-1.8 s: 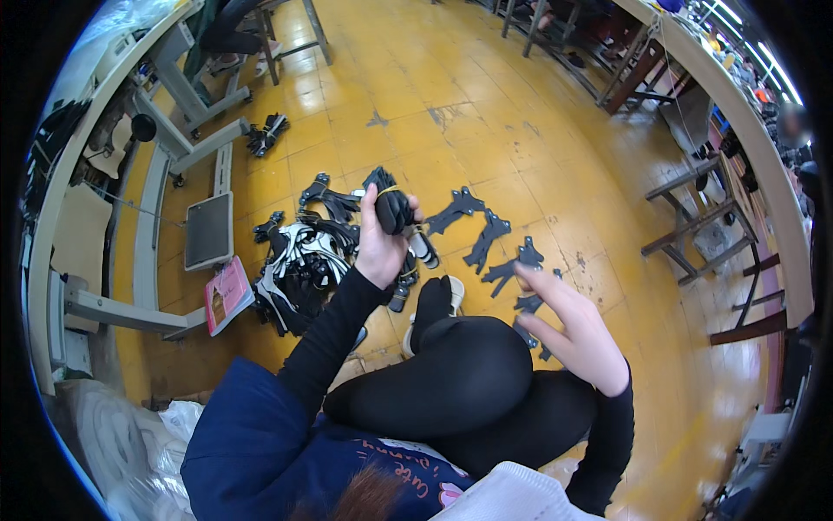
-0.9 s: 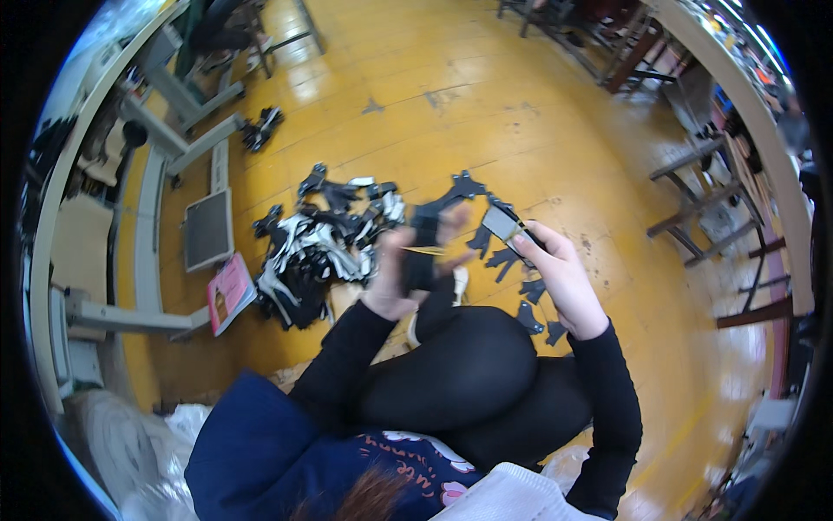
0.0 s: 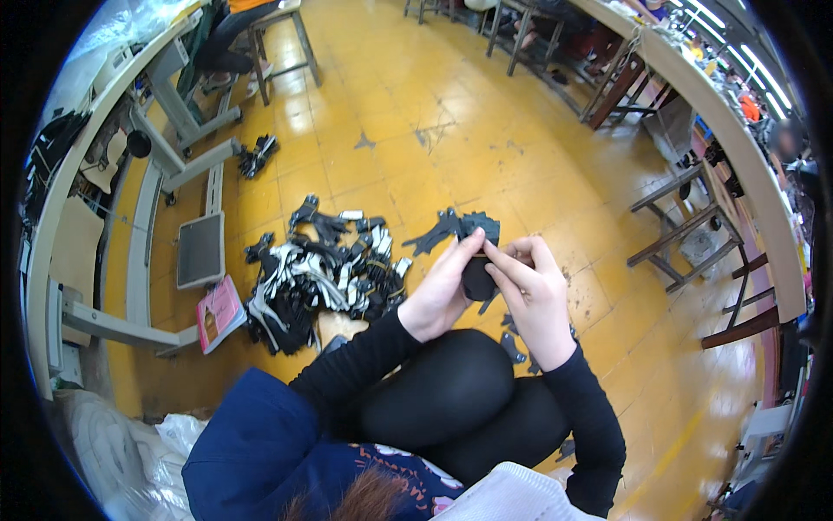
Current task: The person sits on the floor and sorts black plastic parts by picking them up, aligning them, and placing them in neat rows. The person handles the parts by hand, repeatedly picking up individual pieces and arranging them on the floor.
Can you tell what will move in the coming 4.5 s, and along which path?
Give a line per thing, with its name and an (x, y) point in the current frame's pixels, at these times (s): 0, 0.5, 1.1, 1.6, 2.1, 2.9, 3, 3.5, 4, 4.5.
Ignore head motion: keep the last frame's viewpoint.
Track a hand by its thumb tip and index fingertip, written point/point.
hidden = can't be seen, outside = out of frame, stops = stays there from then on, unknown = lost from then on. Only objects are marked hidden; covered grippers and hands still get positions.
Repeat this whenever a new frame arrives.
stack of black tab-shaped pieces: (479, 258) (498, 243) (474, 235) (476, 293) (460, 327) (479, 319) (480, 318) (482, 318) (487, 317) (489, 317)
left hand: (470, 231)/(492, 241) (504, 237)/(510, 232) (468, 219)/(484, 214) (475, 283)/(484, 288) (463, 327)/(466, 322) (479, 320)/(482, 317) (481, 319)/(484, 315) (480, 320)/(482, 314) (489, 316)/(491, 310) (489, 316)/(491, 312)
right hand: (492, 276)/(491, 250) (511, 292)/(516, 286) (488, 355)/(489, 354) (466, 356)/(462, 352) (467, 343)/(467, 346) (486, 338)/(485, 340) (487, 337)/(487, 340) (488, 336)/(487, 341) (489, 335)/(486, 335) (496, 331)/(494, 332)

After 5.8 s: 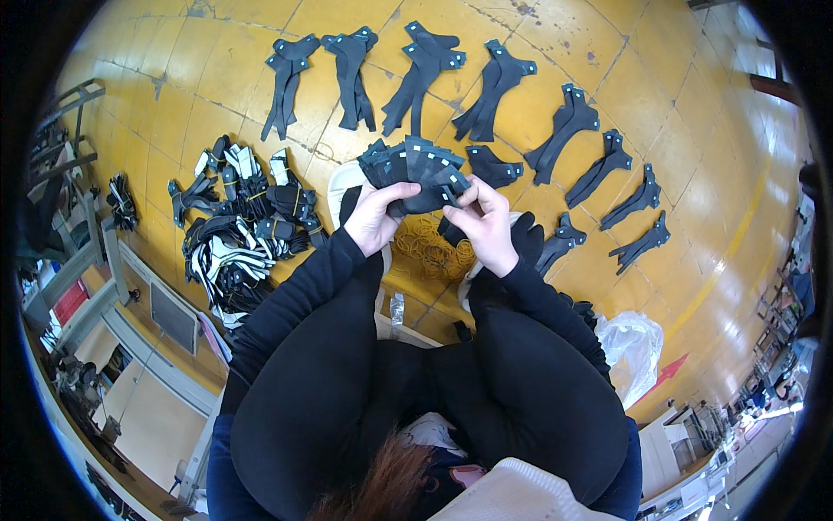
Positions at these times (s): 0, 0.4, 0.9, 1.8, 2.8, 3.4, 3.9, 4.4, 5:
stack of black tab-shaped pieces: (415, 173) (426, 183) (427, 196) (413, 201) (376, 187) (375, 187) (366, 182) (365, 182) (380, 186)
black tab piece: hidden hidden hidden hidden (536, 210) (527, 220) (524, 264) (536, 253) (568, 247)
left hand: (413, 185)/(412, 162) (427, 201)/(426, 169) (428, 218)/(426, 176) (416, 217)/(414, 186) (383, 196)/(380, 179) (381, 196)/(376, 178) (371, 192)/(361, 173) (368, 191)/(359, 174) (383, 194)/(372, 174)
right hand: (444, 211)/(460, 208) (507, 155)/(512, 145) (456, 180)/(458, 178) (453, 182)/(439, 188) (538, 224)/(543, 203) (535, 231)/(534, 218) (521, 267)/(527, 258) (534, 257)/(540, 252) (567, 255)/(579, 248)

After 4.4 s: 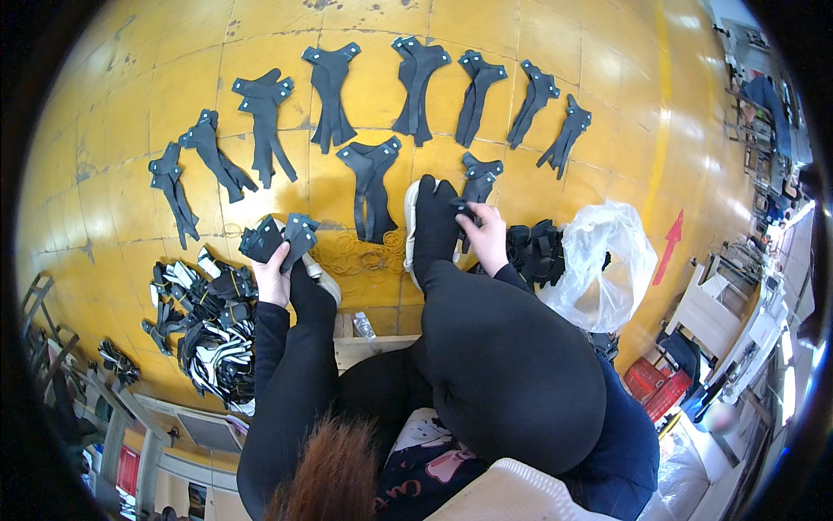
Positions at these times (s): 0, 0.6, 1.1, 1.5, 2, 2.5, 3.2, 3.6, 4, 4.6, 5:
stack of black tab-shaped pieces: (279, 238) (289, 236) (305, 207) (307, 210) (314, 215) (300, 211) (293, 210) (298, 212) (303, 214) (302, 217) (330, 229)
black tab piece: (465, 210) (496, 185) hidden hidden hidden hidden hidden hidden hidden hidden hidden
left hand: (284, 245)/(271, 234) (295, 241)/(278, 229) (318, 216)/(300, 193) (292, 215)/(301, 193) (314, 222)/(313, 203) (303, 218)/(293, 197) (304, 220)/(286, 197) (308, 220)/(288, 195) (319, 229)/(299, 198) (316, 229)/(295, 199) (346, 245)/(334, 206)
right hand: (464, 215)/(468, 206) (498, 193)/(506, 181) (355, 203)/(347, 182) (347, 203)/(339, 185) (335, 207)/(331, 185) (337, 206)/(344, 200) (336, 207)/(336, 199) (350, 172)/(337, 172) (349, 181)/(343, 176) (354, 193)/(345, 180) (337, 200)/(333, 189)

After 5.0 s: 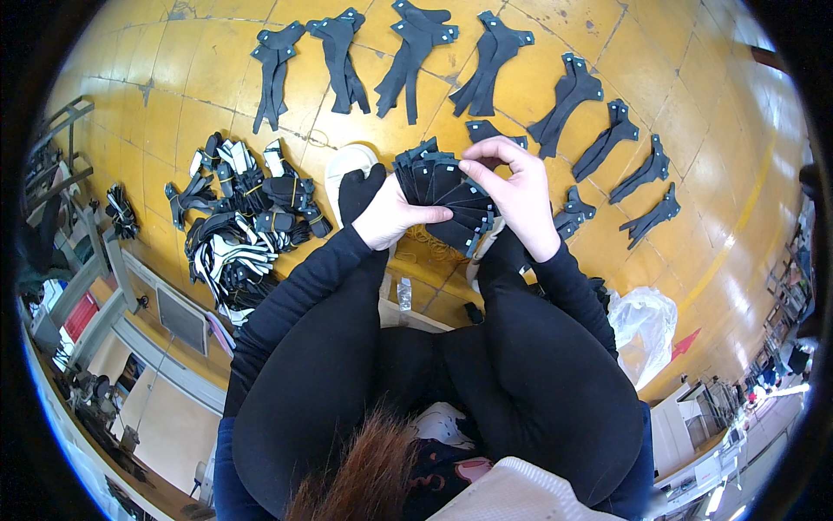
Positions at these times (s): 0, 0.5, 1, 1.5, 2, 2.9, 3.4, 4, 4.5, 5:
stack of black tab-shaped pieces: (442, 191) (436, 186) (444, 193) (440, 190) (445, 200) (436, 194) (407, 190) (379, 187) (388, 197) (385, 192)
left hand: (449, 215)/(455, 172) (447, 211)/(449, 169) (448, 214)/(452, 170) (445, 211)/(450, 166) (447, 226)/(456, 175) (438, 215)/(440, 163) (424, 211)/(426, 165) (390, 205)/(385, 160) (400, 218)/(402, 185) (397, 211)/(395, 179)
right hand: (467, 169)/(468, 156) (468, 178)/(473, 171) (472, 182)/(475, 169) (495, 148)/(482, 143) (466, 186)/(477, 184) (473, 176)/(487, 176) (478, 166)/(490, 165) (554, 185)/(560, 170) (536, 207)/(539, 195) (495, 196)/(496, 187)

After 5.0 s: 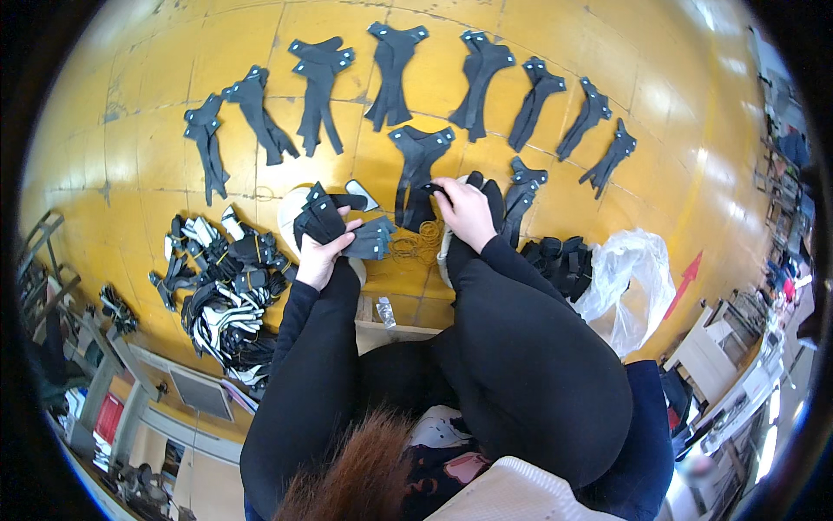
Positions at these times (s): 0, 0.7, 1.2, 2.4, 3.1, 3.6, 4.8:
stack of black tab-shaped pieces: (336, 224) (340, 225) (341, 222) (349, 213) (316, 201) (318, 202) (330, 196)
left hand: (351, 238)/(342, 208) (354, 237)/(346, 208) (356, 234)/(346, 205) (361, 231)/(358, 193) (328, 211)/(310, 171) (326, 213)/(307, 174) (326, 199)/(321, 177)
right hand: (439, 195)/(438, 186) (407, 175)/(399, 155) (380, 194)/(376, 189) (396, 168)/(394, 150) (396, 176)/(390, 174) (383, 195)/(385, 192) (384, 209)/(391, 194)

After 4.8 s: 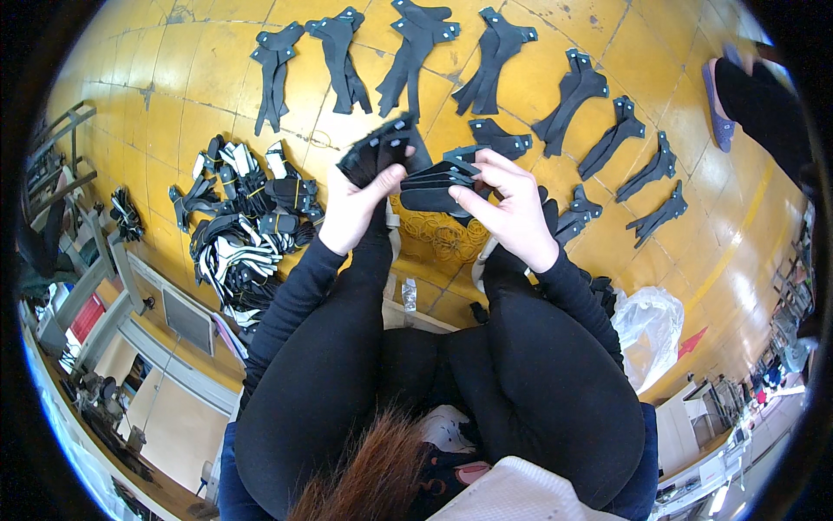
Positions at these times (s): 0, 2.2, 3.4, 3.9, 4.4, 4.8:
stack of black tab-shaped pieces: (404, 165) (439, 203) (436, 196) (437, 211) (438, 212) (437, 191)
left hand: (398, 167)/(397, 143) (441, 237)/(440, 198) (432, 230)/(441, 185) (439, 242)/(449, 212) (439, 237)/(450, 206) (439, 213)/(440, 175)
right hand: (458, 197)/(467, 183) (476, 168)/(476, 165) (479, 181)/(483, 169) (472, 170)/(469, 154) (506, 148)/(505, 142) (462, 176)/(466, 164)

